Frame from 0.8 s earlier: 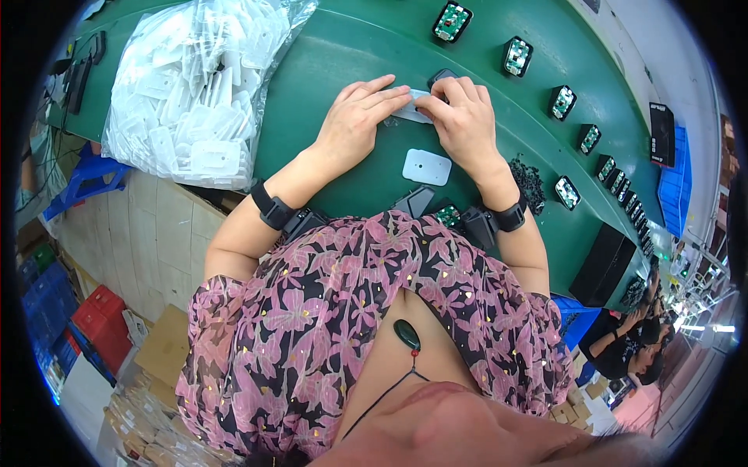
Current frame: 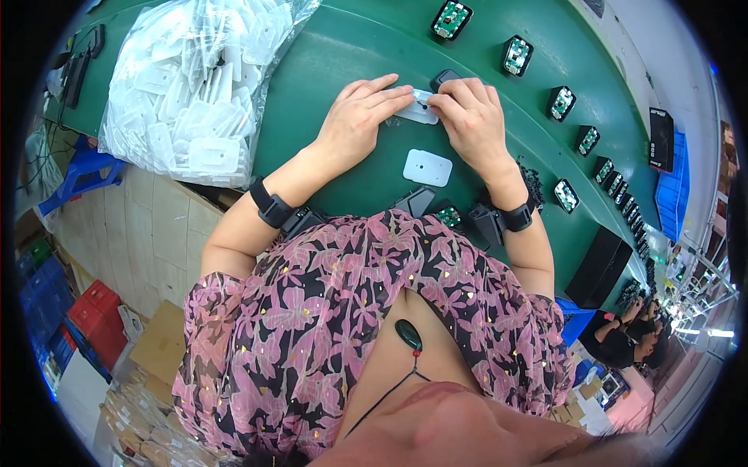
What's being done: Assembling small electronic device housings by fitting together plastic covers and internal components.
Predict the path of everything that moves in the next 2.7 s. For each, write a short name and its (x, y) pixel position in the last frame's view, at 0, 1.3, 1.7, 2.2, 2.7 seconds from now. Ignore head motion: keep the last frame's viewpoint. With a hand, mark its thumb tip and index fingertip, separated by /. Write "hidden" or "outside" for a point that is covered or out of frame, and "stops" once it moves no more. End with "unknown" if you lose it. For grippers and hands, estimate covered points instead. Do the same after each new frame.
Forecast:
black plastic housing: (444, 79) (449, 88) (447, 99) (385, 101) (394, 97)
translucent white plastic cover: (416, 106) (394, 96) (392, 97) hidden hidden
right hand: (438, 109)/(436, 102) (424, 93)/(440, 77) (450, 112)/(460, 93) (402, 111)/(394, 88) (403, 99)/(405, 72)

